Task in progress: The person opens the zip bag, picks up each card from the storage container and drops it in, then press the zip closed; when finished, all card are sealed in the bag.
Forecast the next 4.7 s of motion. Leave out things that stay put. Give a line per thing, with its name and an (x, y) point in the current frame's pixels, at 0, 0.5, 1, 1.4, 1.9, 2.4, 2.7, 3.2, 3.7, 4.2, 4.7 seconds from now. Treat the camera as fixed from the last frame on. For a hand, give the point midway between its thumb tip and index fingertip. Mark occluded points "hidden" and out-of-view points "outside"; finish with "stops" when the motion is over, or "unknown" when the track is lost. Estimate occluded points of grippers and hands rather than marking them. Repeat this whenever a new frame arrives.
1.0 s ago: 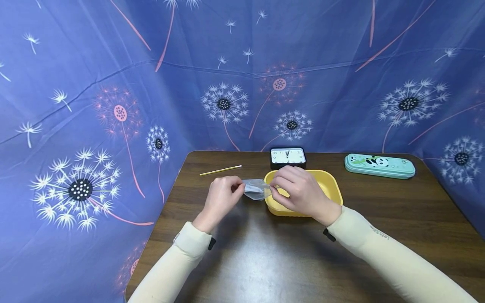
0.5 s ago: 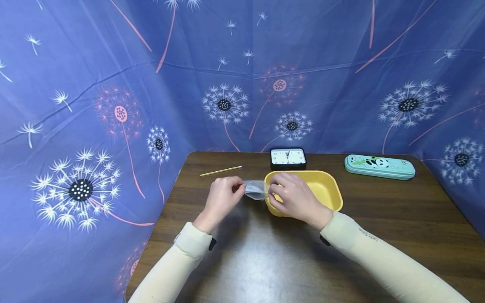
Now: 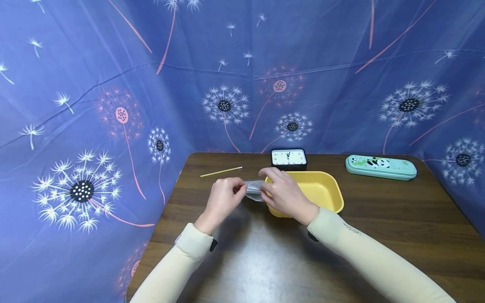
clear zip bag with white cards: (255, 191) (254, 191) (255, 191) (254, 191) (255, 190) (251, 186) (247, 189) (245, 193) (243, 193) (241, 195) (240, 196)
left hand: (249, 188) (250, 189) (250, 189) (249, 188) (248, 187) (242, 181) (239, 181) (234, 182) stops
right hand: (266, 191) (261, 191) (261, 192) (265, 190) (275, 196) (270, 189) (268, 183) (265, 187) (264, 185) (243, 184) (237, 184)

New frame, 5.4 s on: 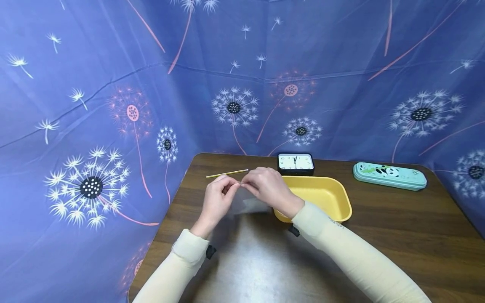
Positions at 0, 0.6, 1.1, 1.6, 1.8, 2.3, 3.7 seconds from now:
clear zip bag with white cards: (249, 199) (249, 199) (249, 199) (249, 199) (250, 199) (249, 199) (248, 217)
right hand: (245, 186) (247, 188) (251, 188) (261, 187) (265, 187) (272, 188) (268, 194)

